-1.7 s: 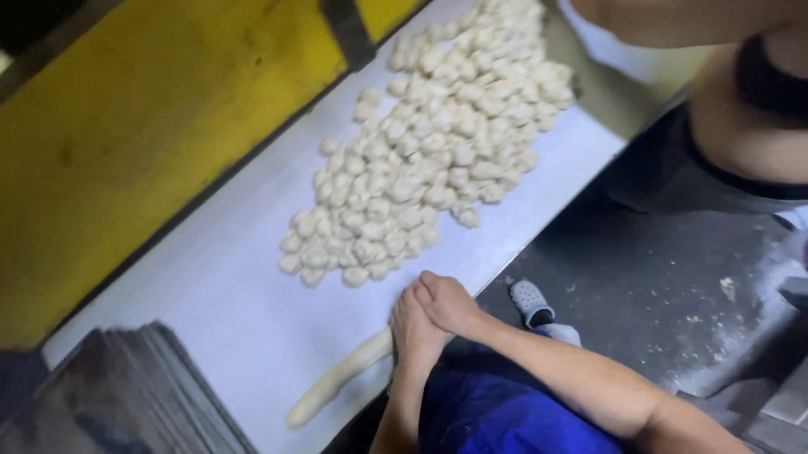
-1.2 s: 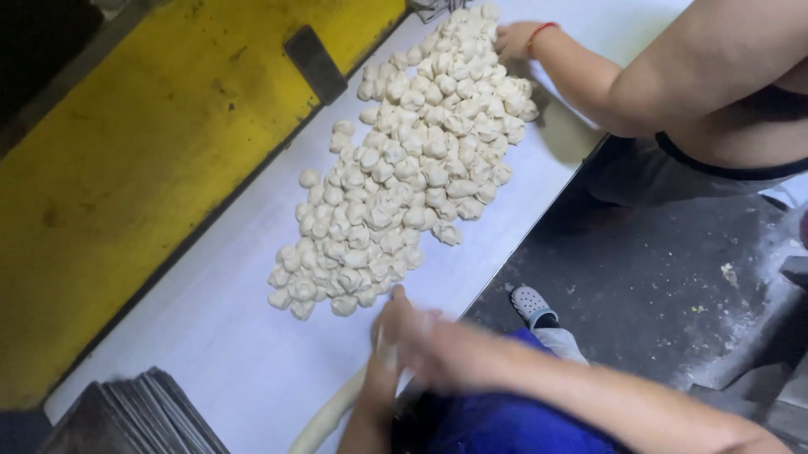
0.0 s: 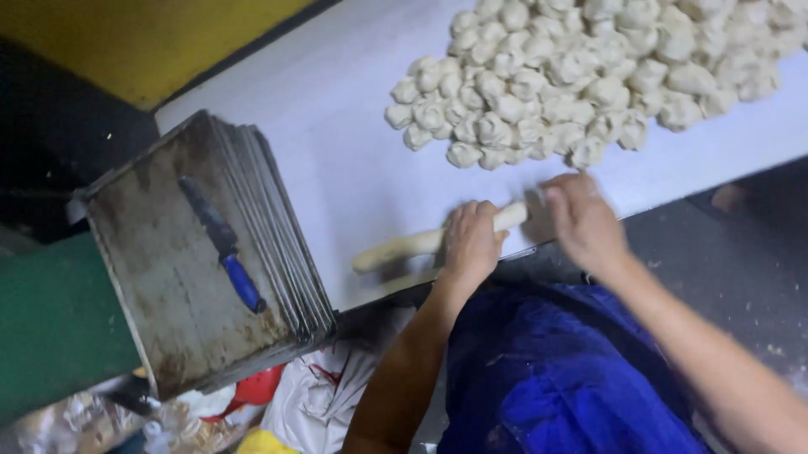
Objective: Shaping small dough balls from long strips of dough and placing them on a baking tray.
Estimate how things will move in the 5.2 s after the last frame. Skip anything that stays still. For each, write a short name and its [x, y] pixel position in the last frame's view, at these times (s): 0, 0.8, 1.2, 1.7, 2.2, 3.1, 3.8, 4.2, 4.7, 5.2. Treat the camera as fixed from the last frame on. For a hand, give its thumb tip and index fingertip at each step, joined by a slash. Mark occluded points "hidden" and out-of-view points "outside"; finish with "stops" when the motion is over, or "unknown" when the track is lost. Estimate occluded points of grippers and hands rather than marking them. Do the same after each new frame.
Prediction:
long dough strip: [436, 240] [427, 244] [416, 239] [411, 243] [410, 256] [433, 243] [461, 221] [435, 234] [450, 225] [453, 226]
left hand: [502, 229]/[492, 212] [501, 243]/[486, 197] [484, 227]/[468, 205] [478, 244]/[460, 199] [477, 228]/[464, 209] [477, 238]/[461, 206] [512, 233]/[495, 189] [486, 221]/[477, 206] [511, 213]/[480, 184] [471, 235]/[458, 206]
right hand: [542, 185]/[544, 183] [534, 218]/[536, 206] [466, 197]/[474, 209] [495, 234]/[504, 233] [457, 198]/[466, 205] [467, 200]/[475, 211] [565, 204]/[573, 186] [474, 196]/[488, 213] [538, 255]/[553, 274] [456, 200]/[464, 209]

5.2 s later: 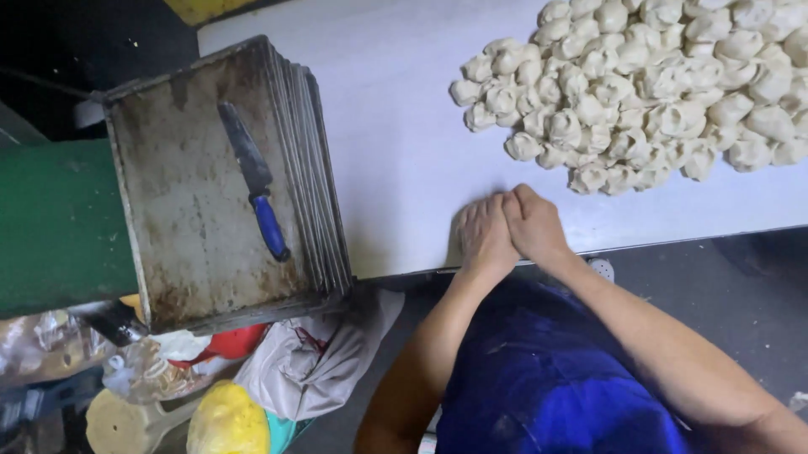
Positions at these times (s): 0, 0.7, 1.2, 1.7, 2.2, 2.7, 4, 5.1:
small dough ball: hidden hidden hidden hidden hidden hidden [507, 137] [514, 230]
left hand: [516, 236]/[509, 204] [519, 252]/[499, 203] [502, 248]/[495, 216] [495, 199]/[487, 205] [505, 244]/[492, 215] [516, 253]/[506, 212] [527, 148]/[504, 151] [519, 216]/[515, 216]
right hand: [509, 197]/[512, 208] [539, 235]/[547, 226] [511, 209]/[510, 217] [513, 263]/[516, 276] [518, 214]/[508, 211] [514, 212]/[510, 220] [583, 137]/[582, 106] [669, 390]/[675, 391]

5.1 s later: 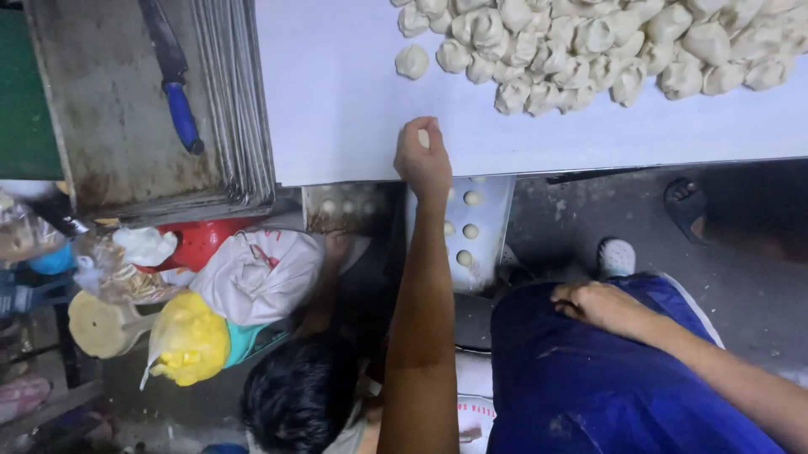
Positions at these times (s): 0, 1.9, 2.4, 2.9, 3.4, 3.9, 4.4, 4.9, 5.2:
blue-handled knife: [170, 71] [170, 71] [170, 71] [170, 71] [179, 80] [331, 1] outside stops
small dough ball: [424, 139] hidden hidden [450, 171] [399, 167] [353, 163] [350, 148] hidden hidden
left hand: [430, 124]/[427, 123] [683, 164]/[666, 170] [532, 133]/[536, 100] [437, 164]/[433, 154] [374, 145]/[372, 146] [361, 148]/[354, 147] [353, 132]/[353, 138] [309, 141]/[313, 142] [324, 109]/[318, 110]
right hand: [553, 305]/[561, 308] [719, 292]/[725, 275] [595, 160]/[604, 157] [604, 169]/[597, 162] [160, 160]/[168, 131] [311, 69]/[301, 20] [419, 99]/[403, 80] [409, 142]/[424, 130] [355, 101]/[370, 94]

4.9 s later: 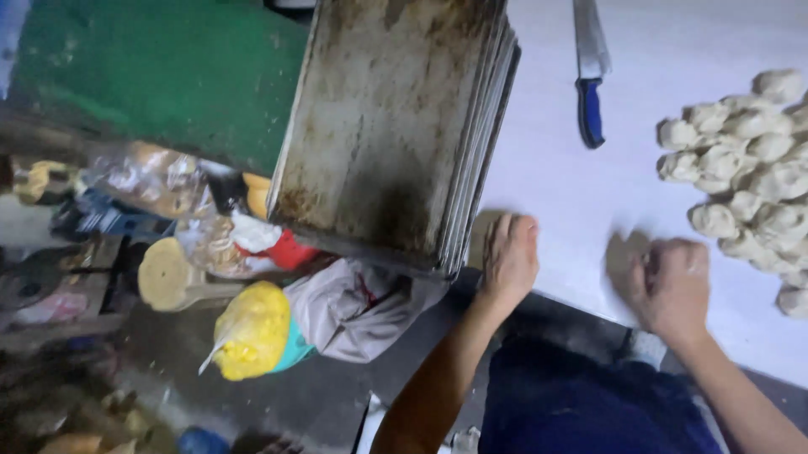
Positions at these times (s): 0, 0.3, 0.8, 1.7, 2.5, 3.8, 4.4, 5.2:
left hand: [539, 235]/[534, 235] [555, 205]/[541, 201] [562, 191]/[557, 180] [556, 177]/[553, 159] [561, 180]/[557, 167] [565, 189]/[565, 177] [537, 203]/[542, 193] [428, 236]/[399, 207]
right hand: [629, 269]/[650, 264] [578, 205]/[594, 202] [571, 193]/[581, 190] [576, 186]/[591, 188] [581, 197]/[594, 195] [581, 228]/[591, 212] [612, 240]/[621, 234] [499, 243]/[483, 210]

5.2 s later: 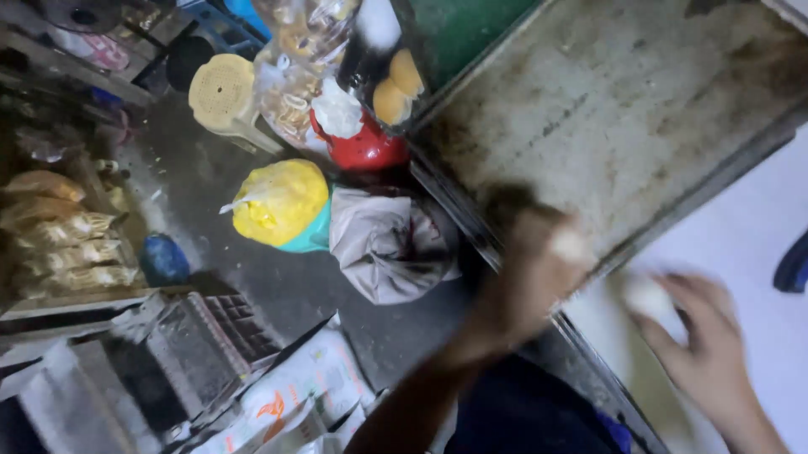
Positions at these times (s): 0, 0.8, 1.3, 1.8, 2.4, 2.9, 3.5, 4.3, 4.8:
metal baking tray: [612, 120] [612, 120] [574, 138] [597, 160] stops
small dough ball: [568, 246] [478, 131] stops
small dough ball: [646, 298] [516, 113] stops
left hand: [581, 264]/[583, 219] [506, 143]/[470, 92] [503, 227]/[457, 232] [461, 231]/[449, 211] [526, 373]/[518, 373] [774, 441]/outside [685, 326]/[663, 323] [658, 328]/[674, 320] [676, 319]/[692, 307]
right hand: [640, 319]/[653, 277] [527, 115]/[528, 63] unknown

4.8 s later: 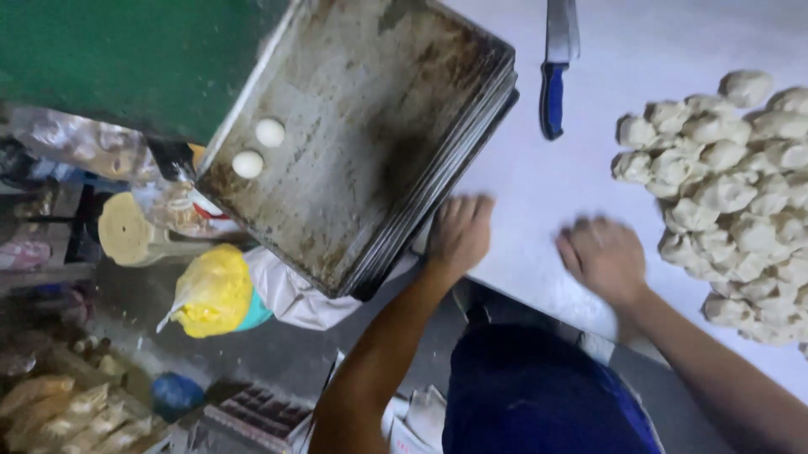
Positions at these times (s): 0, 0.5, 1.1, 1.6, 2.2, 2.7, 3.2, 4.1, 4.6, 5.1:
metal baking tray: [353, 139] [353, 139] [353, 139] [353, 139] [353, 139] [353, 139] [353, 139] [318, 139] [339, 122] [339, 122]
small dough ball: hidden hidden hidden hidden [568, 262] [281, 164] [294, 155] stops
left hand: [496, 210]/[499, 193] [521, 180]/[513, 165] [496, 218]/[497, 209] [504, 194]/[510, 183] [497, 233]/[510, 208] [268, 194]/[240, 181] [260, 193]/[215, 165] [179, 185]/[187, 159] [550, 210]/[566, 203] [618, 217]/[604, 206]
right hand: [551, 233]/[564, 228] [533, 195]/[550, 194] [553, 254]/[566, 246] [558, 251]/[575, 250] [569, 277]/[563, 257] [281, 176]/[274, 146] [294, 181]/[269, 128] [337, 165]/[341, 151] [683, 208]/[707, 176] [603, 277]/[611, 257]

